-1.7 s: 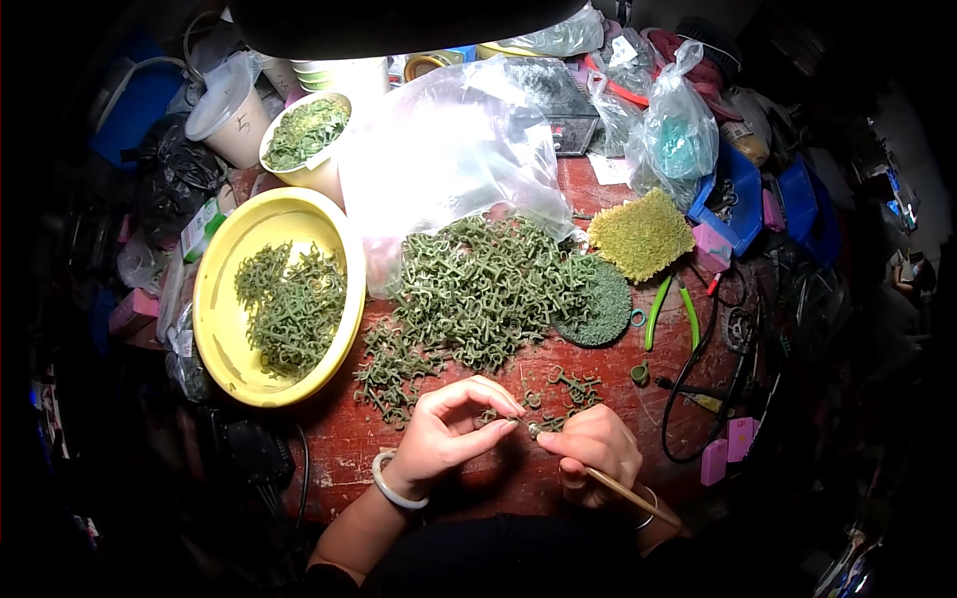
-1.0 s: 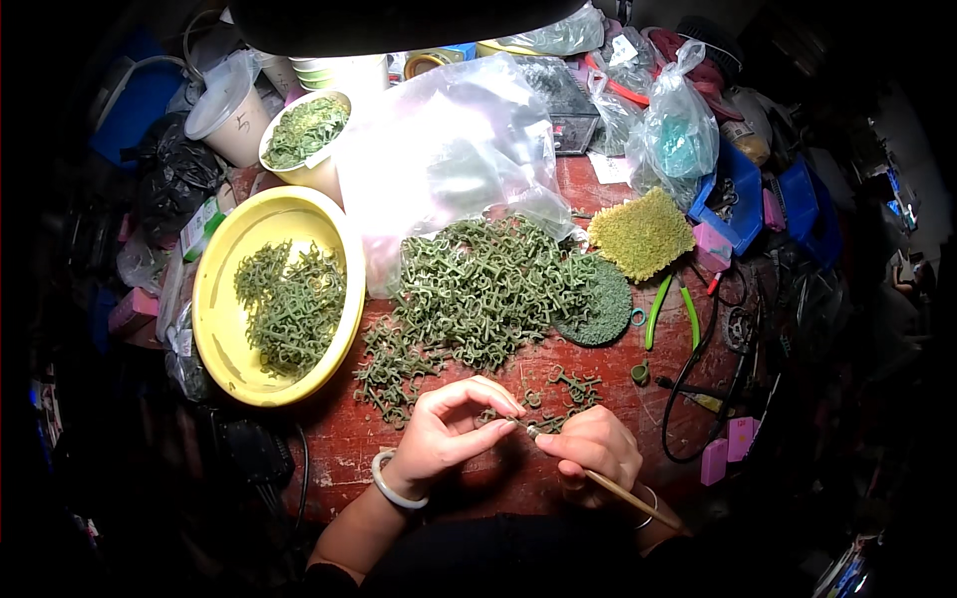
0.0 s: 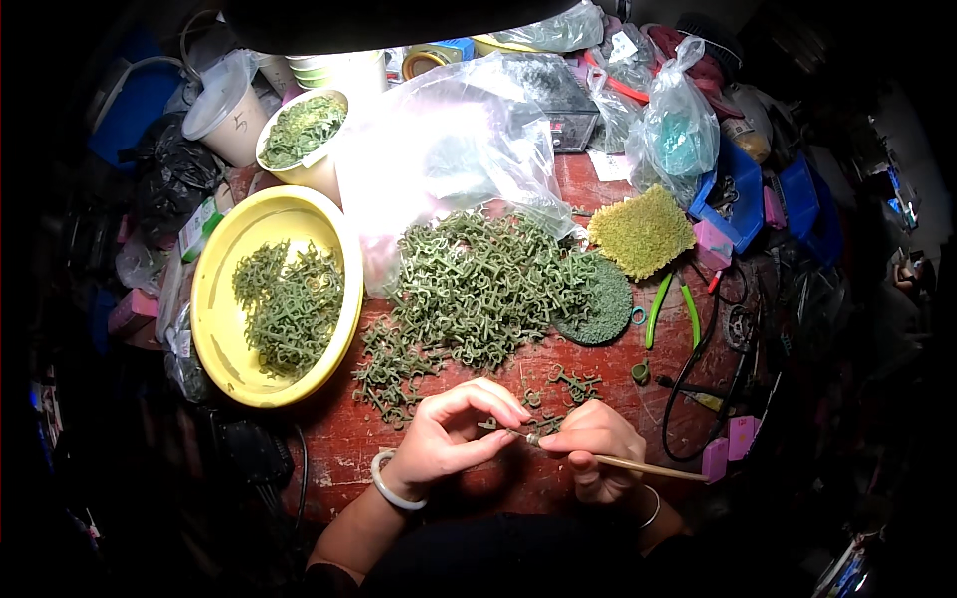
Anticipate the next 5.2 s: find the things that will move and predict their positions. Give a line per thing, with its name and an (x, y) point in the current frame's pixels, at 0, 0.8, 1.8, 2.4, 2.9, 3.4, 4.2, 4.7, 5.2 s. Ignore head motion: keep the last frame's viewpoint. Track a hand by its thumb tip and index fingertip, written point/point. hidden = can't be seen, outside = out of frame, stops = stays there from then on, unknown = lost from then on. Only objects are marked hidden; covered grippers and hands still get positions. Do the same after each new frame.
wooden-handled craft knife: (610, 460) (615, 455) (609, 448) (604, 450) (607, 451) (613, 442) (557, 443) (601, 457) (595, 465)
left hand: (509, 439)/(512, 424) (509, 439)/(513, 423) (508, 425)/(512, 414) (510, 426)/(516, 415) (508, 425)/(517, 413) (505, 426)/(510, 409) (503, 423)/(506, 400) (502, 427)/(508, 406) (504, 426)/(511, 408)
right hand: (566, 457)/(551, 441) (570, 460)/(553, 442) (561, 441)/(551, 431) (561, 436)/(551, 434) (562, 438)/(551, 434) (569, 425)/(560, 410) (526, 428)/(535, 416) (562, 457)/(550, 428) (544, 458)/(543, 430)

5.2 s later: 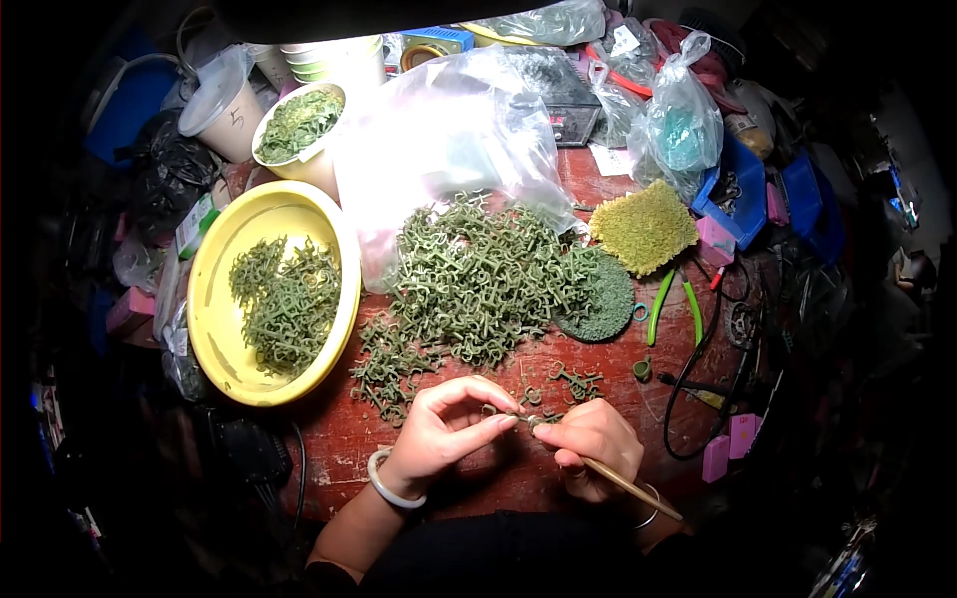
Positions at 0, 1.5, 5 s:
wooden-handled craft knife: (597, 465) (572, 435) (611, 445)
right hand: (545, 457)/(543, 429) (535, 416)/(546, 407) (548, 440)/(549, 426)

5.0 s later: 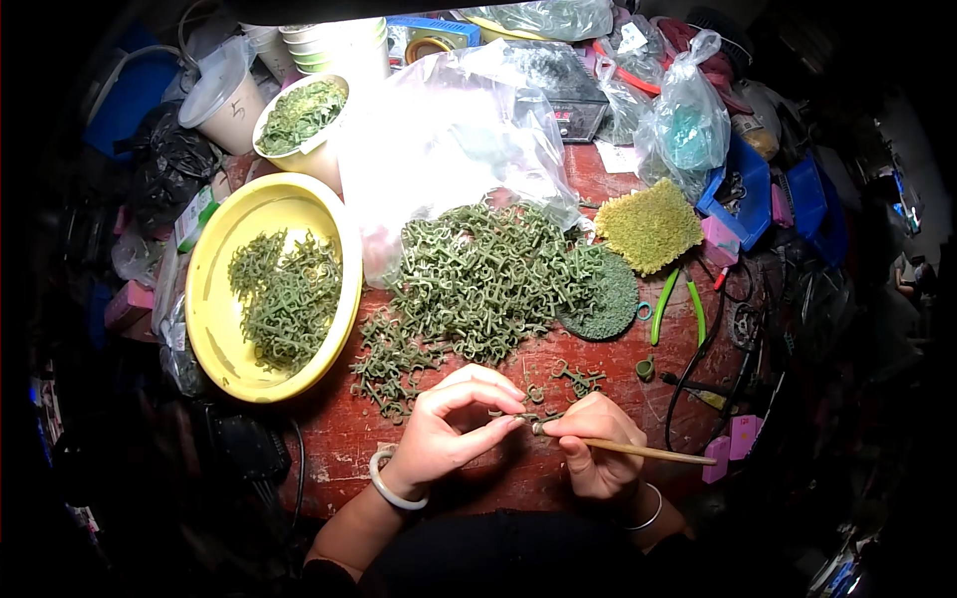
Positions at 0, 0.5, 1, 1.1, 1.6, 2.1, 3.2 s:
wooden-handled craft knife: (615, 446) (615, 446) (615, 446) (612, 447) (595, 411) (618, 430) (614, 438)

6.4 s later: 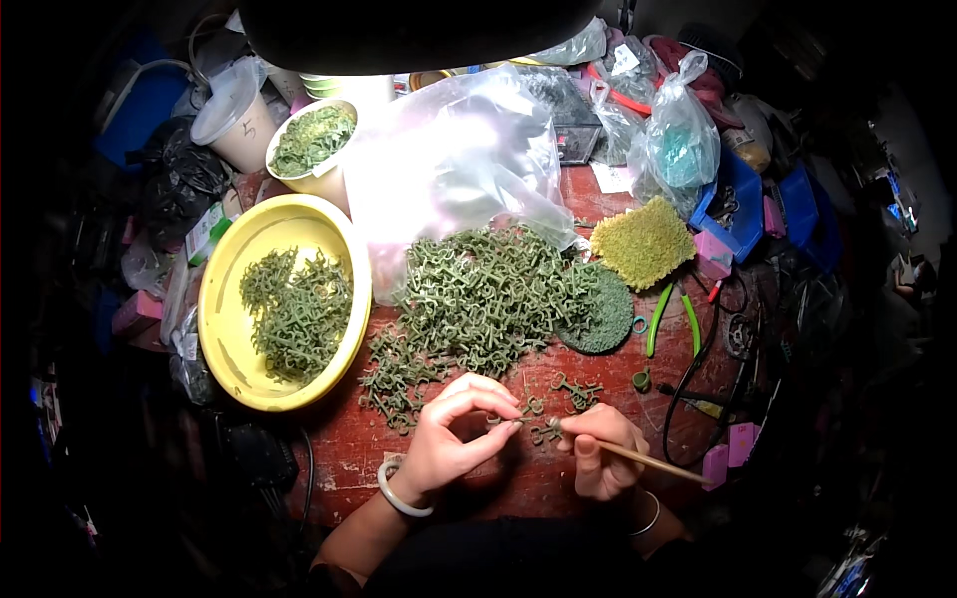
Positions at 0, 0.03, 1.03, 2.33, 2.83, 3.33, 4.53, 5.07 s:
wooden-handled craft knife: (618, 448) (619, 447) (582, 440) (596, 402) (571, 415) (594, 425) (583, 434) (580, 432)
small green ring-shaped molded piece: (508, 420) (508, 418) (525, 411) (582, 388) hidden hidden hidden hidden
small green ring-shaped molded piece: hidden hidden hidden hidden hidden (516, 408) (516, 430) (494, 408)
left hand: (510, 428)/(513, 416) (510, 427)/(512, 414) (510, 431)/(516, 390) (472, 387)/(466, 383) (494, 403)/(486, 397) (506, 414)/(515, 399) (518, 441)/(516, 431) (498, 415)/(492, 403)
right hand: (558, 434)/(562, 421) (559, 431)/(564, 417) (547, 417)/(555, 411) (582, 386)/(590, 378) (566, 399)/(569, 389) (548, 417)/(561, 404) (536, 444)/(553, 424) (542, 425)/(552, 405)

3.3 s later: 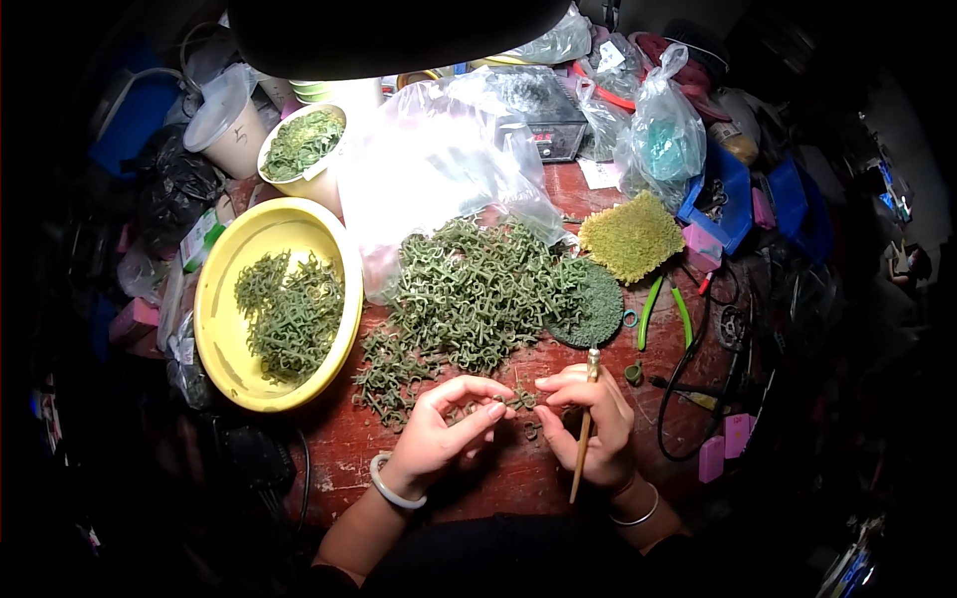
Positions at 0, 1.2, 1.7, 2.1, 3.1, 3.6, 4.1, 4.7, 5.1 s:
wooden-handled craft knife: (586, 419) (576, 427) (573, 426) (561, 453) (562, 454) (608, 397) (603, 396) (601, 417) (580, 442)
small green ring-shaped molded piece: (508, 404) (509, 425) (486, 404) (480, 401) (481, 404) (499, 409) (507, 409) stops
left hand: (499, 410)/(507, 395) (512, 437)/(509, 426) (491, 411)/(484, 399) (484, 411)/(478, 404) (481, 410)/(476, 403) (501, 422)/(498, 397) (505, 424)/(506, 404) (500, 417)/(503, 391) (501, 420)/(505, 389)
right hand: (540, 411)/(553, 398) (530, 439)/(545, 418) (535, 419)/(543, 399) (533, 431)/(532, 409) (525, 430)/(527, 409) (572, 399)/(558, 401) (568, 396)/(555, 399) (557, 410)/(556, 399) (533, 430)/(540, 410)

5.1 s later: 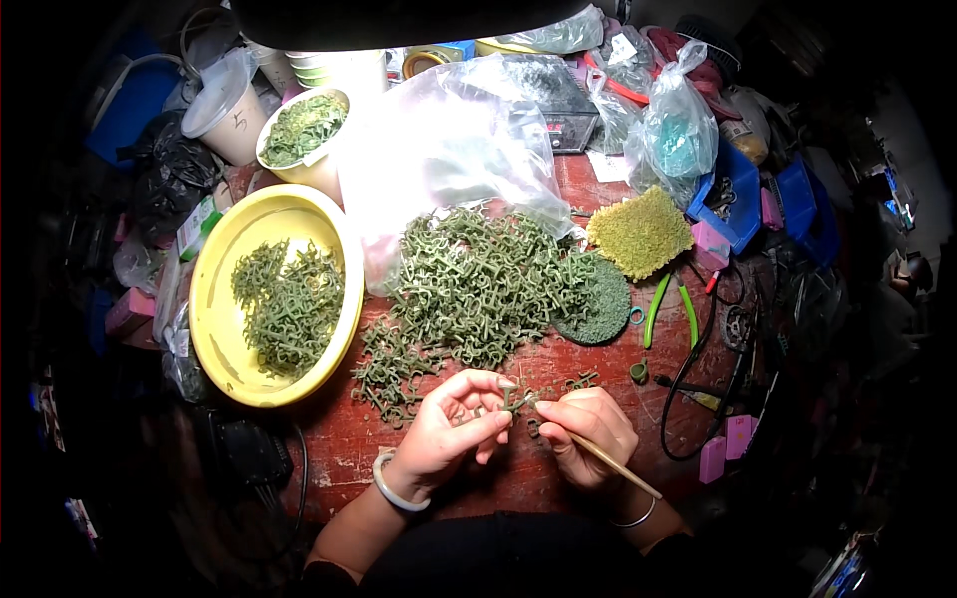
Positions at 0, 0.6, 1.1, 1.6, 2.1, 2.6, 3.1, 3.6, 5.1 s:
wooden-handled craft knife: (586, 443) (623, 420) (611, 423) (620, 419) (604, 442) (591, 385) (568, 377) (559, 377) (487, 431)
small green ring-shaped molded piece: (513, 402) (516, 407) (517, 408) (517, 407) (523, 416) (573, 386) hidden hidden hidden
left hand: (505, 417)/(509, 385) (511, 425)/(516, 387) (508, 423)/(518, 385) (508, 424)/(520, 387) (513, 424)/(512, 388) (509, 424)/(506, 390) (497, 413)/(493, 380) (498, 411)/(493, 382) (443, 458)/(445, 440)
right hand: (538, 429)/(546, 409) (580, 404)/(577, 393) (572, 414)/(568, 401) (583, 403)/(578, 393) (550, 434)/(553, 417) (586, 358)/(582, 345) (577, 372)/(570, 359) (571, 371)/(560, 357) (494, 445)/(482, 435)

